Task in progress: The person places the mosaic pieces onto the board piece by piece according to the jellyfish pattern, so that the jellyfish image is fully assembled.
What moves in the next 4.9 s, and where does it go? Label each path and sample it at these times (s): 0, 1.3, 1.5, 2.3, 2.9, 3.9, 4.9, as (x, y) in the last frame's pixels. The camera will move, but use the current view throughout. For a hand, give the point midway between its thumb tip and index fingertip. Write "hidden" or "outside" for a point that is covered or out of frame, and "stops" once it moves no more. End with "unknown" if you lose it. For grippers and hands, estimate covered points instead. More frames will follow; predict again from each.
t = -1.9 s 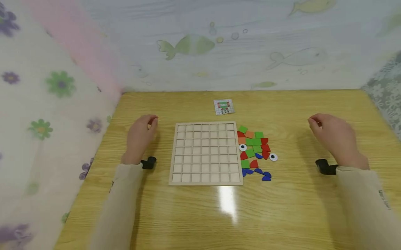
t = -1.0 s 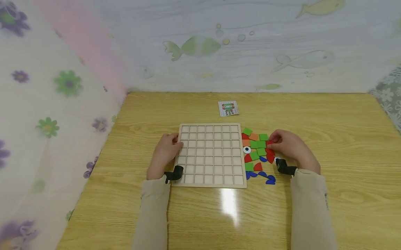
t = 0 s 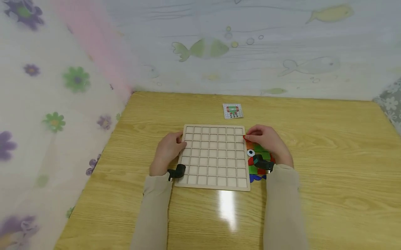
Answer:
red quarter-circle tile: (246, 138) (199, 136) stops
right hand: (243, 136) (199, 133) (198, 134) (197, 137) (206, 133) (251, 132) (249, 126)

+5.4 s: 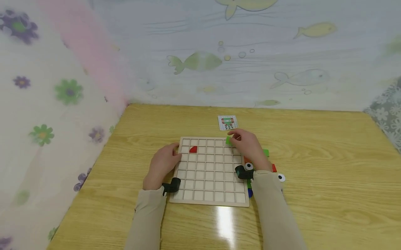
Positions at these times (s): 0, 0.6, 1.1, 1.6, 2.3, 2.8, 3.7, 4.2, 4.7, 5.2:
green square tile: (229, 141) (206, 148) (201, 149) stops
green square tile: (266, 153) (266, 153) (266, 153) (266, 153) (266, 153) (265, 152) (263, 151) (245, 151) (227, 150) (215, 148)
right hand: (227, 138) (205, 145) (200, 147) (204, 148) (228, 150) (255, 148) (260, 148) (242, 147) (227, 147) (214, 146)

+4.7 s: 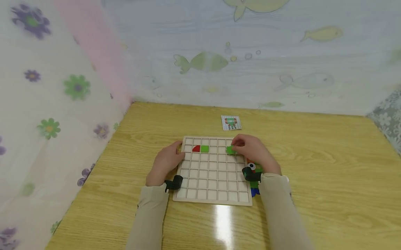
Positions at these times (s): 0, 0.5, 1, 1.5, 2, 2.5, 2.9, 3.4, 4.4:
green square tile: (231, 150) (218, 148) (213, 149) stops
green square tile: (267, 161) (267, 161) (267, 161) (267, 161) (266, 161) (266, 161) (266, 161) (266, 159) (261, 150)
right hand: (230, 147) (218, 146) (213, 148) (216, 148) (230, 150) (252, 152) (262, 158) (263, 160) (257, 147)

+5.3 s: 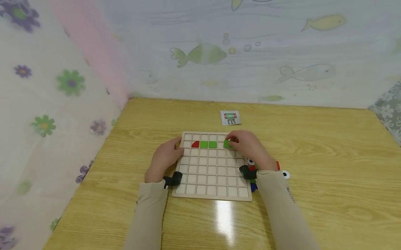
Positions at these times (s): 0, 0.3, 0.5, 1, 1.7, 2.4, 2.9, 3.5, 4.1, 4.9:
right hand: (225, 142) (223, 142) (221, 141) (219, 143) (226, 141) (246, 146) (266, 156) (274, 162) stops

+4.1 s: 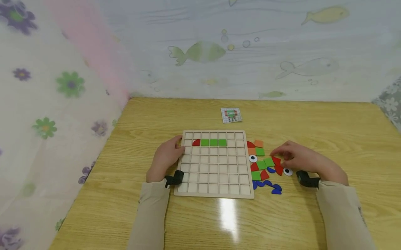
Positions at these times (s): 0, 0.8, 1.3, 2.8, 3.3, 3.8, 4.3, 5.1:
red quarter-circle tile: (276, 160) (279, 156) (279, 150) (233, 140) (230, 143) stops
right hand: (274, 161) (274, 158) (273, 154) (231, 139) (229, 142) (235, 141) (245, 147) (256, 147)

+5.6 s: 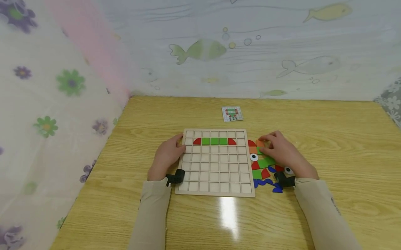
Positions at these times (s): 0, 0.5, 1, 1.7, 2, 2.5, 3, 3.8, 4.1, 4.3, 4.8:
orange square tile: (260, 144) (260, 143) (240, 143) (216, 142) (207, 144) (197, 147) stops
right hand: (258, 144) (256, 143) (234, 141) (213, 140) (205, 141) (196, 145) (195, 145) (220, 150) (235, 150) (243, 151) (252, 157)

